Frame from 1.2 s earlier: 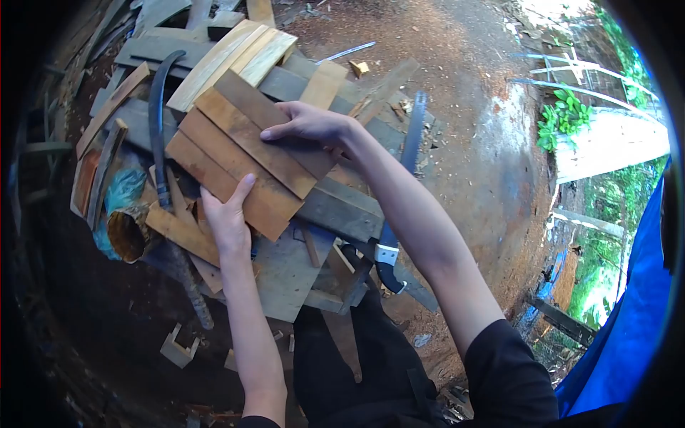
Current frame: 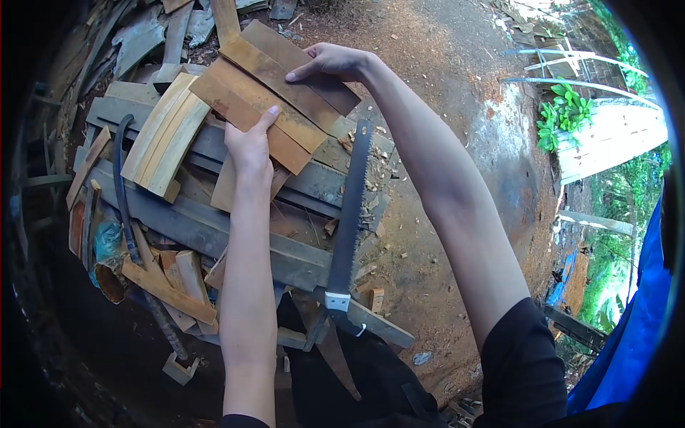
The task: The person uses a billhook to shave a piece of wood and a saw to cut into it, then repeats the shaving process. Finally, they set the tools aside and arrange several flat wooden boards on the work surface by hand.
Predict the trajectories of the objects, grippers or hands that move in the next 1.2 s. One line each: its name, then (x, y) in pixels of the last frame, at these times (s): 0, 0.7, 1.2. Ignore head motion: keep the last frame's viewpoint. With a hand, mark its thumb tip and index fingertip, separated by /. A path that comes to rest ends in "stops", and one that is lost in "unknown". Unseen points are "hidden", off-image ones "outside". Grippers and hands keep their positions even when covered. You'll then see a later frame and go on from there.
bunch of flat brown wooden boards: (274, 96) (269, 120) (243, 167)
left hand: (276, 106)/(250, 96) (271, 132)/(245, 123) (241, 184)/(217, 174)
right hand: (286, 80)/(287, 78) (281, 105)/(273, 94) (246, 156)/(245, 138)

